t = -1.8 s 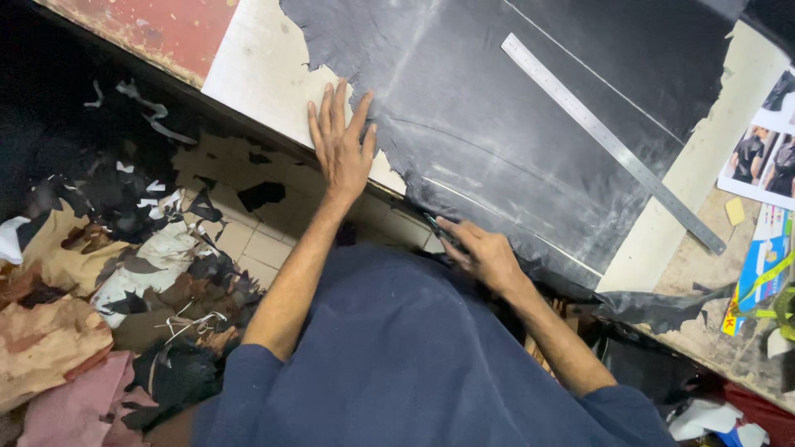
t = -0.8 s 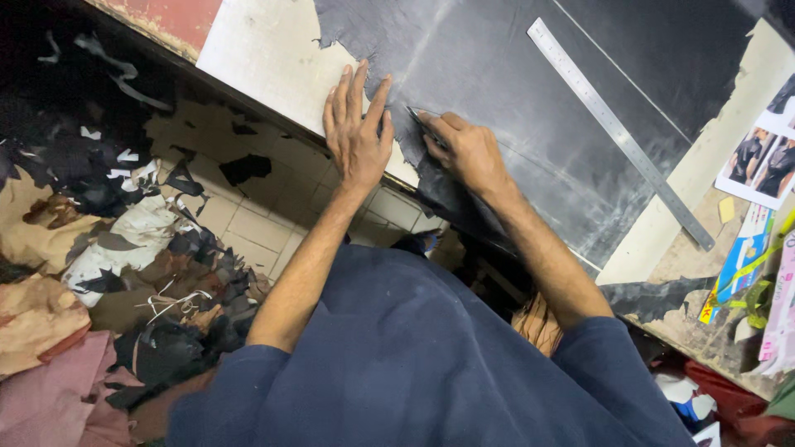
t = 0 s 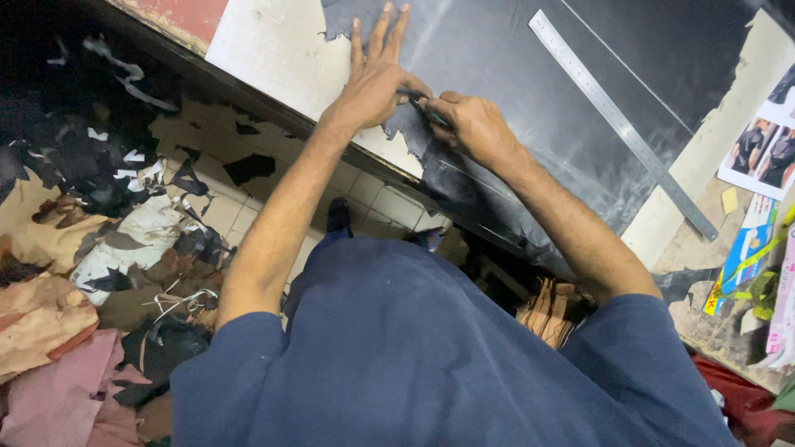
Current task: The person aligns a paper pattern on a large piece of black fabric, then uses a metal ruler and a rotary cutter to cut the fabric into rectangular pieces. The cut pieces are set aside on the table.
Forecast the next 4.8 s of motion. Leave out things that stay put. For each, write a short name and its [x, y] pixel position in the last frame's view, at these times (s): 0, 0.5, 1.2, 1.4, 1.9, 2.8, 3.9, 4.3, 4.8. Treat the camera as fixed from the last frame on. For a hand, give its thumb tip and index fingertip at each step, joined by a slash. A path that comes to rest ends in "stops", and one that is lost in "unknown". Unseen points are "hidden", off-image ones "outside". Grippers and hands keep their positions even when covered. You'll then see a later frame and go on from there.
teal utility knife: [429, 112] [430, 112] [449, 195] [444, 192] [454, 173] [509, 166] [490, 138] [483, 127] [397, 88]
narrow black leather strip: hidden hidden hidden hidden [530, 185] [524, 187] [730, 195] [754, 210] [754, 210]
ragged black leather offcut: hidden hidden hidden hidden hidden hidden [499, 203] [489, 201] [481, 195]
left hand: [409, 100]/[430, 90] [403, 92]/[425, 89] [396, 87]/[422, 92] [404, 98]/[422, 92] [424, 107]/[417, 100] [402, 111]/[395, 84] [365, 71]/[356, 74] [365, 68]/[350, 55] [368, 74]/[359, 71]
right hand: [435, 128]/[423, 103] [434, 129]/[424, 105] [446, 202]/[445, 177] [444, 200]/[442, 176] [464, 184]/[457, 164] [495, 175]/[517, 145] [738, 149]/[740, 137] [482, 135]/[476, 113] [409, 97]/[392, 79]

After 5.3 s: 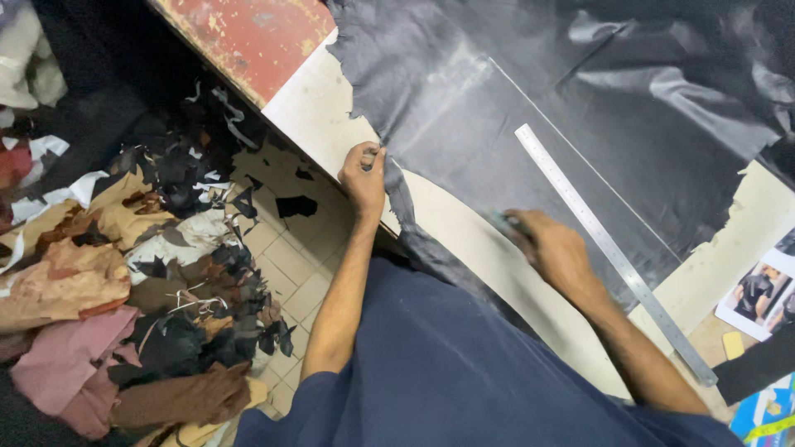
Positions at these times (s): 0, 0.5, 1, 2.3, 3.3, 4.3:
teal utility knife: [513, 223] [665, 337] [581, 404] [314, 276] stops
long metal ruler: [615, 255] [586, 239] [522, 253] [366, 179] [371, 174] [380, 167]
ragged black leather offcut: [447, 263] [463, 291] stops
left hand: [383, 151]/[375, 148] [459, 188]/[463, 151] [395, 126]/[392, 85] [403, 149]/[457, 90] stops
right hand: [521, 241]/[517, 224] [643, 337]/[670, 336] [553, 392]/[554, 385] [302, 254]/[306, 253] stops

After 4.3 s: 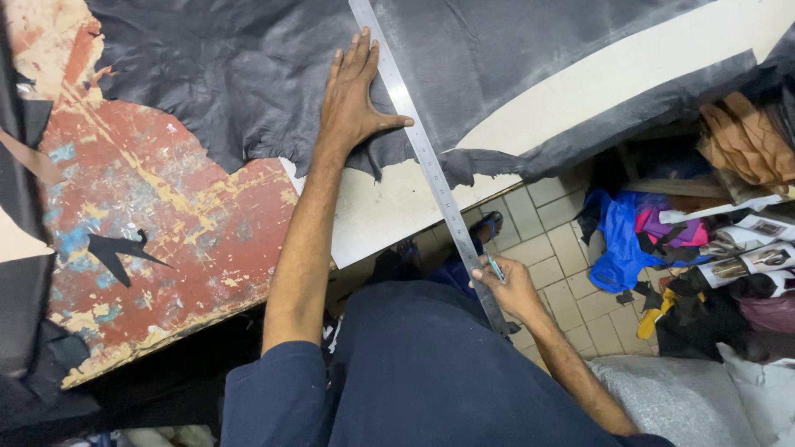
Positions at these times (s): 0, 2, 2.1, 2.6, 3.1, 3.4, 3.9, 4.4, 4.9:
teal utility knife: [496, 268] hidden [444, 163] [488, 166] [526, 290] [693, 213] outside outside outside
long metal ruler: [429, 161] [439, 179] [435, 168] [432, 165] [442, 161] [532, 143] outside outside outside
left hand: [414, 132]/[374, 44] [416, 132]/[376, 43] [416, 133]/[374, 43] [413, 133]/[374, 39] [413, 132]/[374, 42] [408, 115]/[373, 41] [388, 27]/outside outside outside

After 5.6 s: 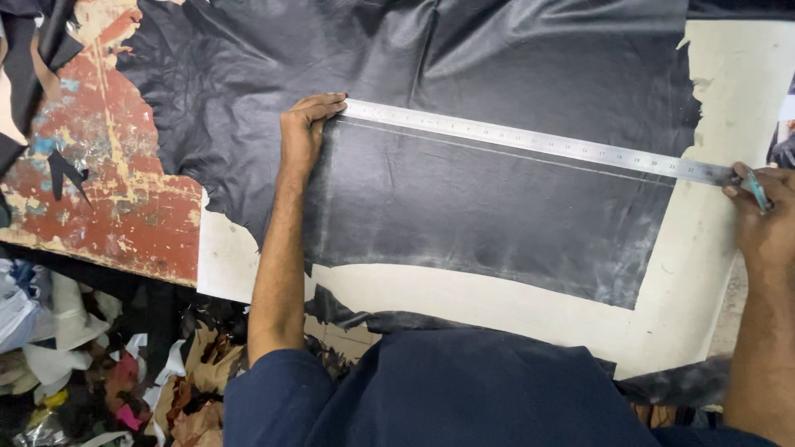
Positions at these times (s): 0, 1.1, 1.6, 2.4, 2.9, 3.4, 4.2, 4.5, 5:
teal utility knife: [758, 191] [758, 193] [760, 190] [751, 183] [766, 198] [409, 150] [407, 133] [537, 152] [758, 197]
long metal ruler: [534, 142] [521, 140] [526, 139] [533, 132] [549, 136] [564, 150] [556, 151] [535, 146] [532, 139]
left hand: [331, 113]/[343, 102] [333, 116]/[344, 103] [332, 115]/[344, 102] [372, 106]/[429, 101] [415, 103]/[465, 120] [470, 143]/[453, 120] [463, 141]/[422, 115] [411, 124]/[445, 130] [405, 94]/[456, 106]
right hand: [723, 191]/[736, 174] [724, 190]/[742, 166] [726, 191]/[741, 171] [725, 179]/[738, 171] [737, 200]/[781, 174] [386, 143]/[371, 128] [364, 136]/[357, 120] [482, 156]/[473, 141] [753, 210]/[746, 195]

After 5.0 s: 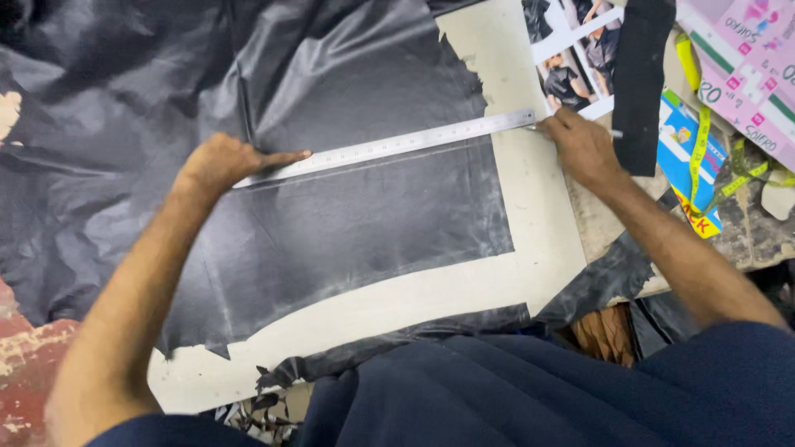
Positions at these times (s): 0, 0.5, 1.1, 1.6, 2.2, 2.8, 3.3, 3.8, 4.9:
teal utility knife: [547, 125] [566, 154] stops
long metal ruler: [379, 149] [355, 154] [648, 55] [661, 31] outside stops
large black leather hide: [236, 87] [236, 87] [236, 87] [236, 87] [236, 87] [236, 87] [236, 87] [228, 87] [259, 142]
wide black leather panel: [360, 223] [360, 223] [364, 224] [373, 228] [375, 250] [638, 23] [609, 26] stops
left hand: [248, 155]/[297, 148] [274, 181]/[270, 154] [230, 211]/[208, 199] [259, 259]/[248, 253] [250, 258]/[242, 225] outside [215, 150]/[170, 144] [97, 306]/[76, 331] [105, 352]/[97, 359]
right hand: [556, 136]/[545, 127] [501, 136]/[495, 104] [647, 124]/[654, 118] unknown

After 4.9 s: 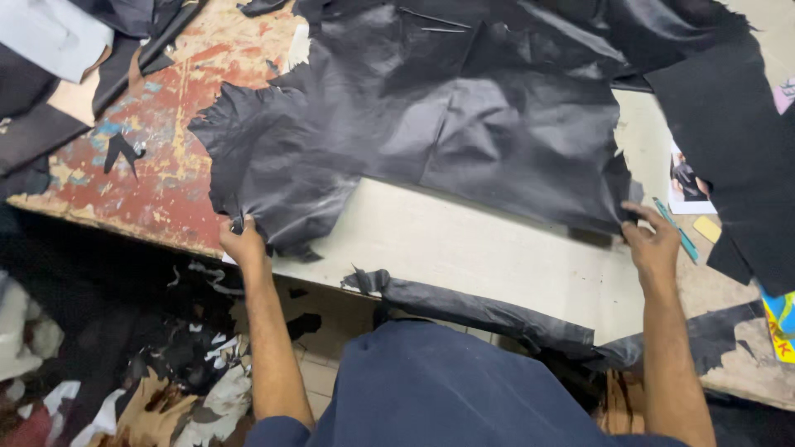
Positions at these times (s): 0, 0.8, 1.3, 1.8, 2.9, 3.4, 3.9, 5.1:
large black leather hide: [429, 124] [443, 191] [457, 182] [446, 180] [422, 160] [409, 170] [416, 162] [451, 177]
left hand: [249, 208]/[240, 211] [287, 246]/[239, 234] [626, 279]/[626, 240] [395, 205]/[362, 184] [407, 200]/[424, 167] [460, 148]/[441, 113] [565, 282]/[587, 242] [509, 94]/[513, 82]
right hand: [623, 226]/[623, 208] [608, 296]/[614, 275] [616, 299]/[627, 271] [550, 303]/[561, 271] [403, 283]/[384, 242] [599, 145]/[620, 122] [630, 117]/[642, 114] [496, 250]/[516, 213]

